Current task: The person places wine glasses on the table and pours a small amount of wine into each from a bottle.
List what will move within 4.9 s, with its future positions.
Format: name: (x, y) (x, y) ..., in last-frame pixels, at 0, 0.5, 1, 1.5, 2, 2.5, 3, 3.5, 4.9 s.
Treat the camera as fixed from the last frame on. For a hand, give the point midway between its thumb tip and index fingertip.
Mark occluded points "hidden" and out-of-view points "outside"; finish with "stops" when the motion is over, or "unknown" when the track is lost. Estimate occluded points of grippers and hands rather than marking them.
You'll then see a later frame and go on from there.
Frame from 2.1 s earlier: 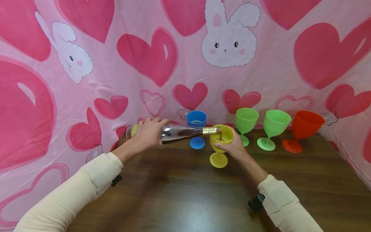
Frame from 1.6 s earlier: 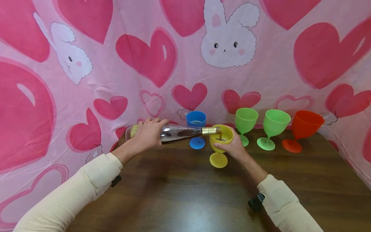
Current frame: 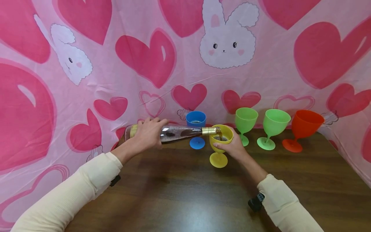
clear glass wine bottle: (168, 133) (169, 135) (176, 139) (180, 138) (174, 139) (173, 135) (175, 133) (177, 132) (179, 133)
yellow plastic goblet: (221, 144) (221, 145) (220, 144) (218, 141) (217, 134) (216, 126) stops
left hand: (165, 136) (166, 137) (172, 142) (176, 144) (175, 148) (176, 146) (180, 144) stops
right hand: (219, 136) (219, 136) (219, 136) (218, 132) (218, 125) (220, 116) (221, 116) (237, 113) (246, 119)

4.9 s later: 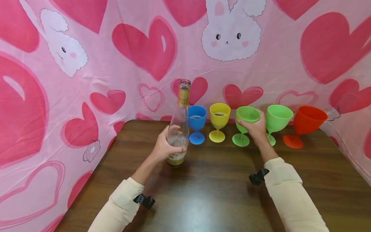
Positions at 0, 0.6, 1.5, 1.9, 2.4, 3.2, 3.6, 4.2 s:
clear glass wine bottle: (179, 129) (180, 132) (185, 139) (187, 139) (187, 138) (185, 133) (185, 131) (184, 128)
green plastic goblet: (245, 124) (238, 136) (234, 141) stops
left hand: (182, 139) (183, 141) (183, 145) (185, 144) (184, 142) (180, 134) (181, 133) (180, 128)
right hand: (248, 115) (241, 125) (235, 133) stops

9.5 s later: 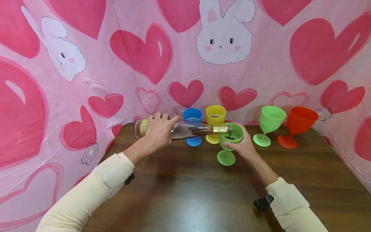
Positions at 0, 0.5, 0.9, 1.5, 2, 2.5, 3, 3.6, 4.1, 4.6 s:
clear glass wine bottle: (180, 130) (179, 129) (180, 129) (179, 129) (180, 129) (180, 132) (183, 136) (187, 139) (178, 133) (178, 134)
green plastic goblet: (230, 142) (230, 142) (230, 142) (230, 142) (230, 142) (230, 142) (230, 142) (230, 142) (236, 135) (237, 125)
left hand: (176, 128) (176, 128) (176, 127) (175, 128) (175, 129) (176, 131) (180, 138) (186, 144) (181, 143) (181, 144)
right hand: (229, 134) (229, 134) (229, 134) (229, 134) (229, 134) (229, 134) (230, 134) (230, 133) (238, 126) (240, 115)

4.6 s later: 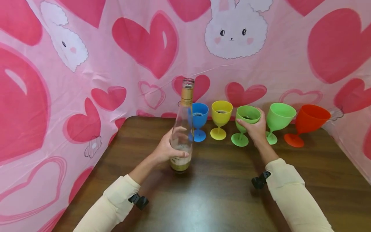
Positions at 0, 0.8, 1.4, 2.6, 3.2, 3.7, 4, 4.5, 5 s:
clear glass wine bottle: (183, 132) (187, 134) (189, 135) (186, 138) (186, 139) (185, 141) (184, 141) (186, 141) (188, 139)
light green plastic goblet: (278, 121) (278, 121) (278, 121) (278, 122) (278, 128) (257, 134) (241, 141) (237, 141) (237, 141)
left hand: (187, 143) (191, 145) (191, 146) (189, 150) (189, 151) (188, 151) (188, 151) (188, 150) (187, 146)
right hand: (248, 113) (248, 111) (261, 107) (288, 107) (286, 113) (261, 123) (242, 129) (238, 132) (238, 131)

